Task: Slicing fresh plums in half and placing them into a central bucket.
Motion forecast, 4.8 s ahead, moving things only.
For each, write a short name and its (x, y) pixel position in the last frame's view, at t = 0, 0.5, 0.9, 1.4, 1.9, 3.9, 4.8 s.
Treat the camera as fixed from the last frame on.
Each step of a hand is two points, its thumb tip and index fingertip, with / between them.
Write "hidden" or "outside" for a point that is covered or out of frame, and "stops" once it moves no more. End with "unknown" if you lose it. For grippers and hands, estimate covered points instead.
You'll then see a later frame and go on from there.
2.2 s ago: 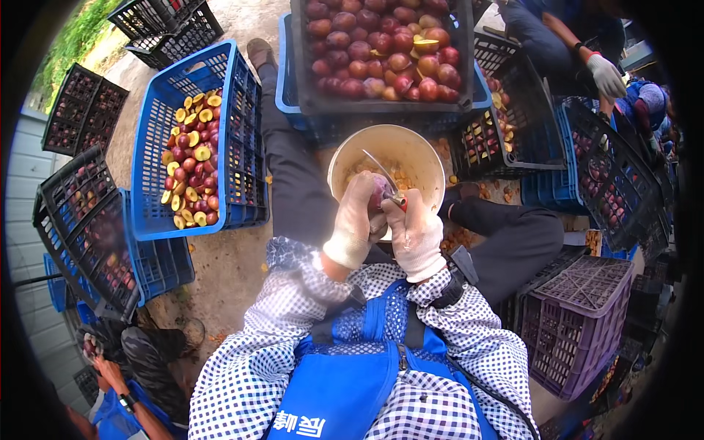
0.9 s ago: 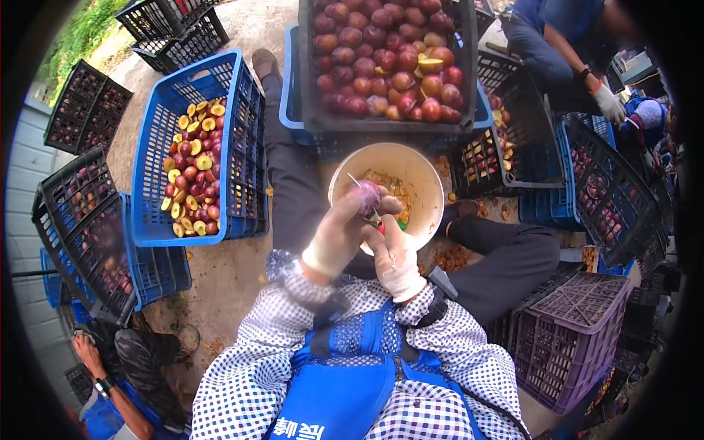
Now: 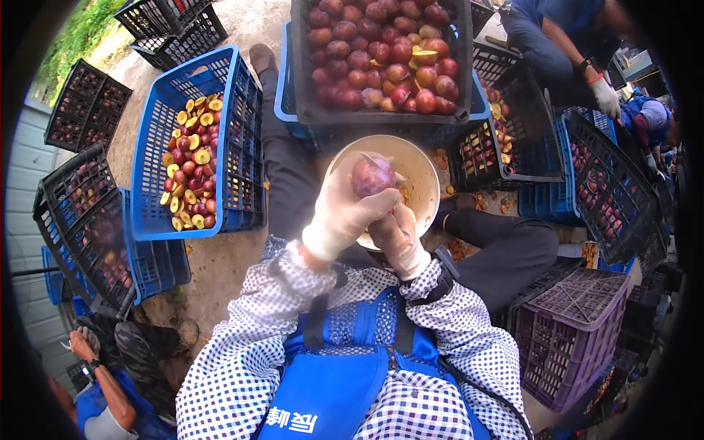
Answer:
curved knife with red handle: (398, 181) (388, 187) (396, 214) (409, 151) (403, 151) (435, 157) (429, 194)
purple-red plum: (373, 176) (374, 184) (361, 201) (368, 182) (381, 195) (400, 163) hidden
left hand: (396, 195)/(382, 160) (386, 203)/(375, 165) (368, 228)/(363, 201) (363, 196)/(384, 148) (381, 177)/(385, 153) (398, 158)/(398, 157) (172, 146)/(173, 147)
right hand: (381, 208)/(366, 191) (377, 212)/(366, 194) (395, 248)/(389, 229) (402, 162)/(390, 165) (381, 153)/(378, 163) (415, 170)/(412, 147) (418, 187)/(408, 193)

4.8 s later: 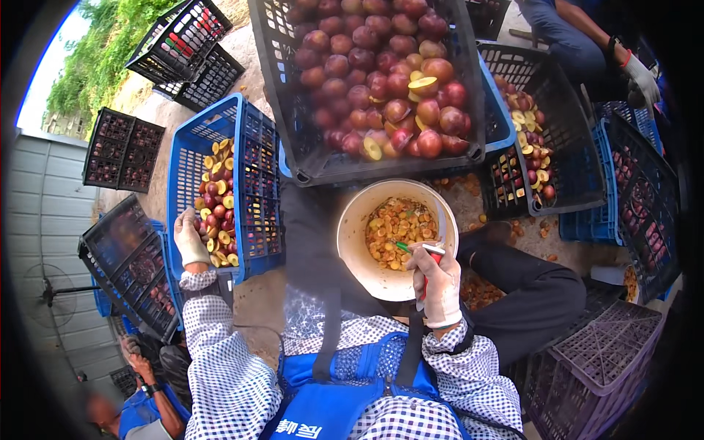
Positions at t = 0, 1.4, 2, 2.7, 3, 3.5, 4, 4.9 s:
curved knife with red handle: (436, 249) (419, 244) (423, 243) (387, 282) (395, 264) (379, 285) (375, 278) (380, 271)
purple-red plum: hidden hidden (355, 210) (374, 279) (375, 267) (341, 257) (347, 266) (350, 259)
left hand: (193, 209)/(195, 208) (353, 85)/(332, 79) (329, 193)/(371, 185) (367, 255)/(380, 269) (370, 257)/(385, 261) (310, 238)/(361, 240) (329, 262)/(362, 246) (359, 273)/(374, 246)
right hand: (421, 244)/(415, 246) (407, 247)/(404, 249) (420, 258)/(413, 252) (377, 293)/(394, 288) (386, 275)/(386, 281) (370, 298)/(380, 296) (361, 284)/(372, 275) (364, 279)/(357, 258)

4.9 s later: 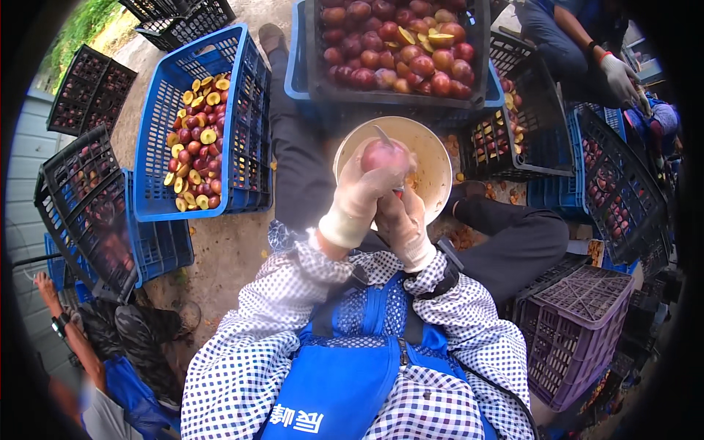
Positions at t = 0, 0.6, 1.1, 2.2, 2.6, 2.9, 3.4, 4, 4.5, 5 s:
curved knife with red handle: (398, 187) (411, 186) (411, 192) (426, 137) (449, 133) (422, 139) (435, 178) (424, 184) (452, 158) (401, 180)
purple-red plum: (384, 159) (393, 170) (382, 177) (397, 175) (396, 175) (248, 152) hidden hidden hidden hidden
purple-red plum: hidden hidden hidden hidden hidden hidden hidden hidden (390, 98) (383, 169)
left hand: (402, 167)/(403, 153) (406, 191)/(398, 162) (395, 201)/(388, 177) (390, 150)/(404, 139) (372, 149)/(406, 164) (220, 141)/(256, 131) (400, 88)/(386, 61) (358, 25)/(356, 7) (358, 68)/(402, 90) (363, 136)/(393, 158)
right hand: (382, 195)/(372, 175) (388, 201)/(383, 184) (404, 219)/(394, 195) (398, 130)/(401, 143) (420, 135)/(416, 141) (407, 143)/(399, 139) (423, 176)/(419, 183) (411, 186)/(405, 187) (460, 166)/(431, 171) (391, 187)/(409, 190)

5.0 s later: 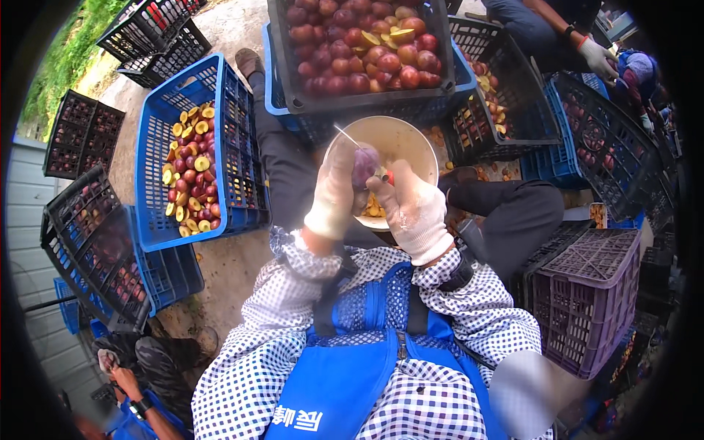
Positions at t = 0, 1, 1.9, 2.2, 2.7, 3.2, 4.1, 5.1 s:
curved knife with red handle: (382, 172) (385, 188) (386, 183) (390, 182) (390, 187) (447, 171) (388, 149) (385, 151)
purple-red plum: (364, 165) (350, 160) (365, 165) (367, 170) (366, 168) (327, 159) (366, 180) (369, 195)
left hand: (339, 137)/(373, 154) (331, 167)/(346, 128) (384, 179)/(385, 158) (390, 188)/(375, 156) (384, 196)/(377, 161) (345, 178)/(348, 137) (353, 140)/(371, 155) (359, 169)/(381, 167)
right hand: (373, 180)/(391, 181) (375, 196)/(383, 196) (376, 198)/(368, 178) (373, 210)/(366, 187) (372, 202)/(359, 190) (439, 182)/(428, 179) (364, 140)/(368, 149) (376, 143)/(373, 149)

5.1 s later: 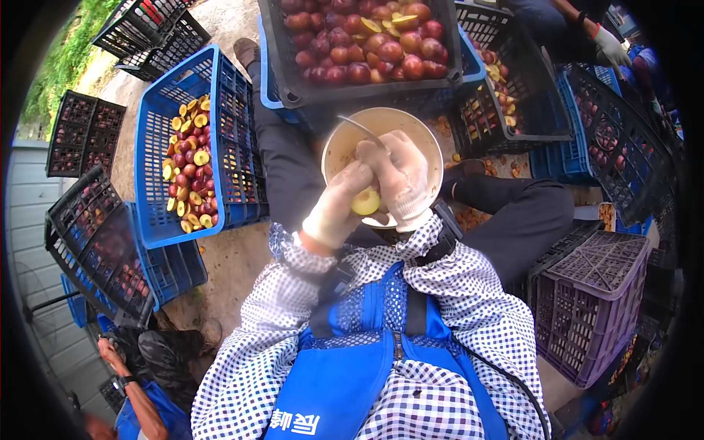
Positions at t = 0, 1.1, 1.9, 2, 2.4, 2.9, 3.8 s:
curved knife with red handle: (384, 150) (411, 175) (395, 204) (404, 194) (404, 166) (387, 192) (403, 193)
red-yellow plum: hidden hidden (341, 21) (338, 43) (358, 149) (366, 185) (377, 165)
left hand: (356, 168)/(380, 164) (298, 16)/(286, 7) (335, 20)/(340, 17) (318, 31)/(350, 33) (313, 112)/(374, 127) (347, 143)/(379, 173) (353, 163)/(388, 143)
right hand: (374, 141)/(371, 147) (396, 177)/(396, 181) (396, 200)/(382, 213) (406, 195)/(392, 201) (398, 178)/(399, 181) (375, 199)/(396, 193) (393, 201)/(401, 198)

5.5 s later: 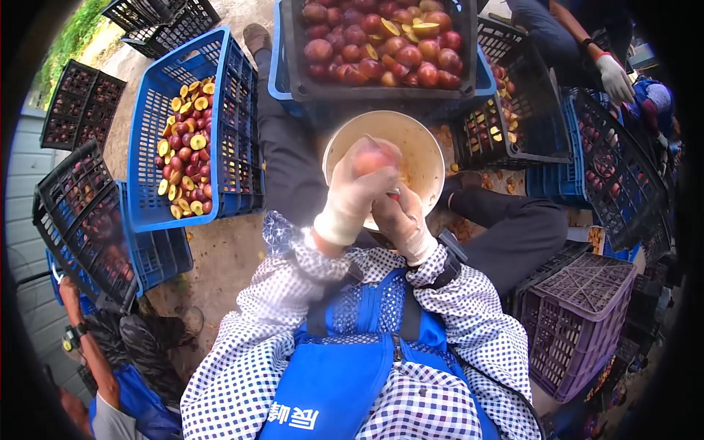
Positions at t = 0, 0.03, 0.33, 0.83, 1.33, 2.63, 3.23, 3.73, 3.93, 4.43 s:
curved knife with red handle: (394, 191) (394, 193) (422, 198) (425, 129) (385, 136) (448, 165) (452, 169) (505, 149) (435, 151) (393, 188)
red-yellow plum: (374, 161) (374, 163) (347, 162) (393, 163) hidden hidden hidden hidden hidden hidden
red plum: hidden hidden hidden hidden hidden hidden hidden (364, 82) (389, 133) (372, 186)
left hand: (394, 180)/(392, 157) (394, 179)/(390, 157) (358, 189)/(362, 158) (402, 163)/(397, 123) (368, 134)/(395, 143) (371, 36)/(360, 17) (316, 58)/(320, 47) (342, 51)/(389, 63) (363, 95)/(407, 114) (366, 154)/(384, 171)
right hand: (375, 202)/(371, 182) (372, 204)/(367, 185) (419, 212)/(412, 205) (411, 136)/(397, 131) (380, 142)/(394, 152) (434, 158)/(428, 164) (442, 162)/(428, 174) (506, 161)/(470, 145) (432, 165)/(423, 165) (382, 200)/(399, 199)

